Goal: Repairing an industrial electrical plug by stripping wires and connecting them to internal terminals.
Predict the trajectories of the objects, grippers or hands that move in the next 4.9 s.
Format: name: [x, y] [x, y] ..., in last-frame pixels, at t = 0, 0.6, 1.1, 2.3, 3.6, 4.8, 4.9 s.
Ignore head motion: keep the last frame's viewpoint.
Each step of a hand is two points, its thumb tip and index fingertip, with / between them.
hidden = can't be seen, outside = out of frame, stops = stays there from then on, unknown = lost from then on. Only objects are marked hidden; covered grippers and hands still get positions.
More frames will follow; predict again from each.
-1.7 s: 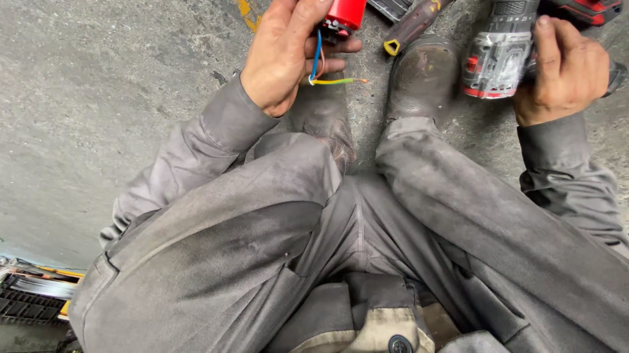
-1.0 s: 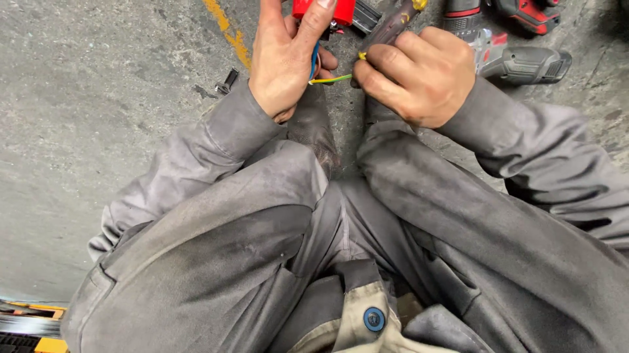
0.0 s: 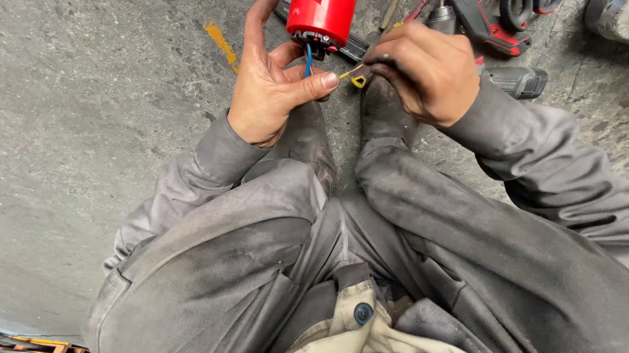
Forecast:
red industrial plug: [320, 20] [332, 17] [319, 10] [330, 23] [329, 22] [298, 23] [299, 26]
grey cable with coloured wires: [309, 69] [321, 73] [319, 71] [327, 87] [323, 107] [314, 94] [317, 94]
left hand: [328, 82]/outside [342, 83]/outside [347, 79]/outside [346, 100]/[295, 4] [330, 76]/[307, 1] [274, 7]/outside [266, 8]/[308, 9]
right hand: [379, 71]/[379, 58] [375, 58]/[377, 47] [394, 37]/[383, 23] [365, 67]/[358, 69] [362, 66]/[357, 66] [344, 59]/[344, 66] [342, 56]/[340, 66]

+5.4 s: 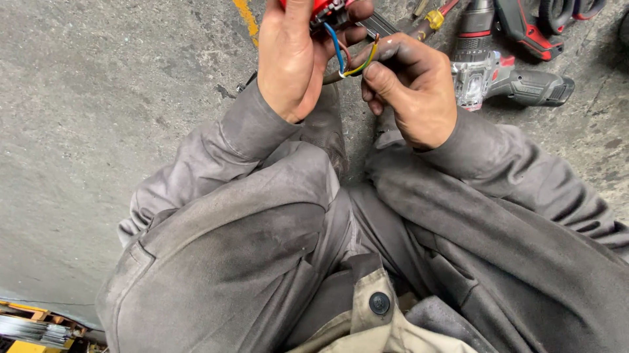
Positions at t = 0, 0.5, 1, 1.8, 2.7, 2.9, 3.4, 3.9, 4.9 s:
red industrial plug: [327, 7] [341, 6] [333, 1] [349, 13] [338, 29] [312, 33] [325, 49] [324, 64] [319, 78]
grey cable with coloured wires: [342, 75] [354, 64] [342, 85] [365, 79] [354, 86] [359, 84] [365, 96] [343, 106] hidden
left hand: outside outside outside [337, 6]/outside [333, 20]/outside [334, 34]/outside [372, 111]/[305, 31] [359, 112]/[310, 37] [339, 124]/[314, 47]
right hand: [369, 67]/[363, 63] [396, 35]/[378, 34] [361, 58]/[376, 64] [382, 57]/[396, 62] [365, 69]/[370, 75] [367, 67]/[374, 68] [363, 75]/[370, 75] [356, 95]/[357, 98] [470, 128]/[528, 66]

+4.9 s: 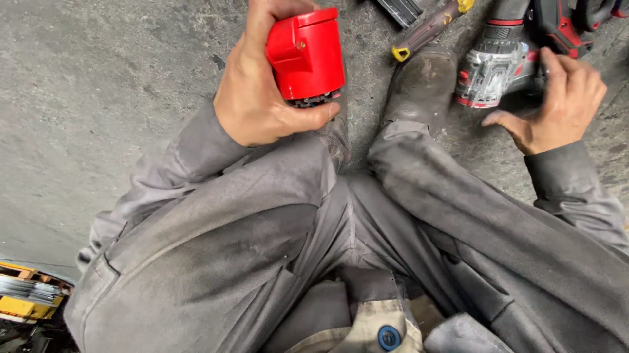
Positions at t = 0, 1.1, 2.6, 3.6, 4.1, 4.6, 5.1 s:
red industrial plug: [306, 56] [310, 67] [352, 68] [348, 74] [351, 67] [354, 67] [360, 72]
grey and red cordless drill: [501, 69] hidden [429, 24] [382, 49] [368, 73] [411, 92] [440, 105]
grey cable with coloured wires: hidden [307, 120] [240, 60] [213, 94] [217, 87] [221, 77] [221, 75]
left hand: [329, 110]/[298, 19] [314, 104]/[308, 31] [318, 101]/[320, 90] [319, 91]/[315, 85] [319, 76]/[322, 68] [317, 80]/[322, 73] [326, 81]/[325, 77]

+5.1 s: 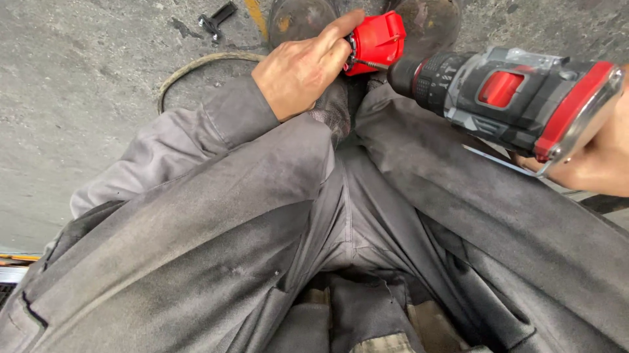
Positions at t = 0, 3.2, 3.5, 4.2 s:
grey and red cordless drill: [516, 98] hidden hidden [448, 111]
grey cable with coloured wires: [203, 60] [221, 52] [224, 53] [203, 59]

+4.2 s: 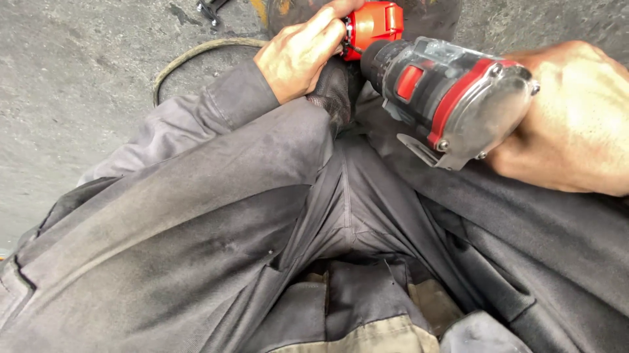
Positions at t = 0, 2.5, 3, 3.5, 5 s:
grey and red cordless drill: [450, 98] hidden [478, 152] [459, 147] [409, 164]
grey cable with coloured wires: [201, 47] [210, 37] [196, 44] [195, 52] [193, 48]

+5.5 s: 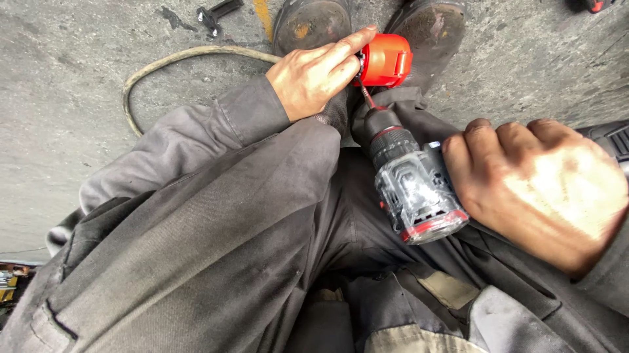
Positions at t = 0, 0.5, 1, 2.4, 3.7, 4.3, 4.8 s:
red industrial plug: [384, 60] [385, 56] [391, 53] [396, 42] [410, 15] outside [430, 11]
grey and red cordless drill: [418, 189] [410, 189] [416, 184] outside outside stops
grey cable with coloured wires: [185, 54] [181, 47] [169, 37] [254, 36] [302, 45] [358, 58] [372, 78]
small black cable clamp with screws: [220, 13] [220, 13] [220, 13] [220, 13] outside outside [368, 27]
left hand: [343, 70]/[343, 66] [342, 67]/[343, 61] [338, 69]/[347, 58] [191, 5]/outside outside outside [366, 40]/[351, 28]
right hand: [479, 165]/[486, 157] [475, 164]/[484, 157] [499, 158]/[496, 124] outside [408, 49]/outside [415, 61]/outside [401, 73]/outside

